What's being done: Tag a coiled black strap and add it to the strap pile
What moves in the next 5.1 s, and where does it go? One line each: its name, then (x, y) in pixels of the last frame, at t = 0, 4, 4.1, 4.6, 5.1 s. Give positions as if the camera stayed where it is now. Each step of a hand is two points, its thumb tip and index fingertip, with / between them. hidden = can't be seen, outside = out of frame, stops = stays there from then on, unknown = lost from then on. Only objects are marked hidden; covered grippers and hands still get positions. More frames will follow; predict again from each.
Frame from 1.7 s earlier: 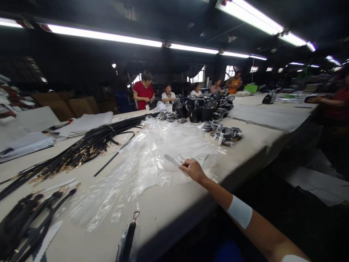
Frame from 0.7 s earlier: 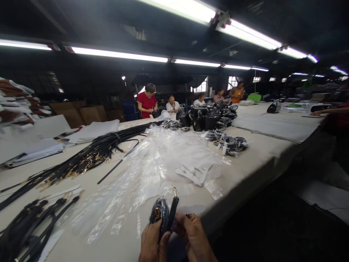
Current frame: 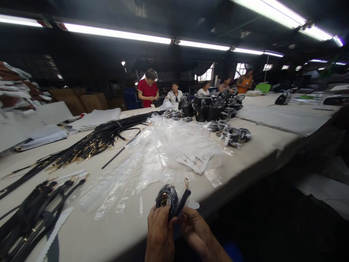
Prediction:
coiled black strap with gold clasp: (169, 202) (197, 215) (188, 213) (193, 218) (175, 200)
white serrated tag strip: (191, 206) (223, 222) (207, 220) (205, 223) (194, 212)
left hand: (172, 218)/(172, 207) (196, 230)/(194, 224) (190, 224)/(189, 218) (191, 234)/(192, 227) unknown
right hand: (179, 207)/(183, 209) (206, 222)/(205, 222) (196, 214)/(194, 211) (196, 223)/(192, 213) (183, 210)/(184, 210)

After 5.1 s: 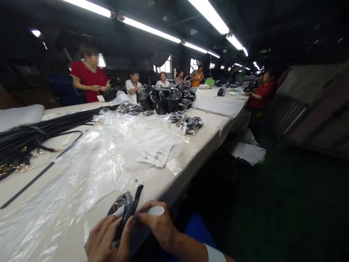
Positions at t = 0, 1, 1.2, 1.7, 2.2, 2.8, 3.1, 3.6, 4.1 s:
coiled black strap with gold clasp: (125, 210) (110, 214) (109, 214) (110, 212) (114, 211) (112, 211) (113, 208) (111, 207) (114, 212)
white serrated tag strip: (150, 211) (121, 205) (115, 211) (117, 202) (113, 208) (109, 214) (116, 207) (115, 208) (114, 209)
right hand: (135, 216)/(139, 215) (125, 209)/(126, 209) (121, 215)/(119, 216) (121, 204)/(121, 203) (116, 208)/(118, 208) (110, 212)/(116, 214) (116, 213)/(113, 208) (116, 211)/(114, 210) (117, 209)/(116, 211)

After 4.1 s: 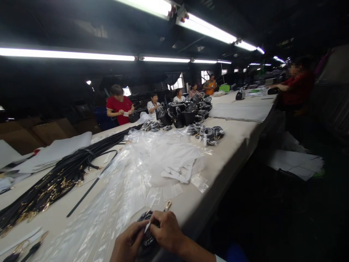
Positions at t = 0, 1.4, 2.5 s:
white serrated tag strip: (148, 226) (145, 233) (143, 232)
left hand: (145, 230)/(149, 224) (148, 230)/(146, 233) (138, 226)/(134, 236)
right hand: (150, 226)/(149, 229) (150, 235)/(147, 237) (152, 238)/(148, 239)

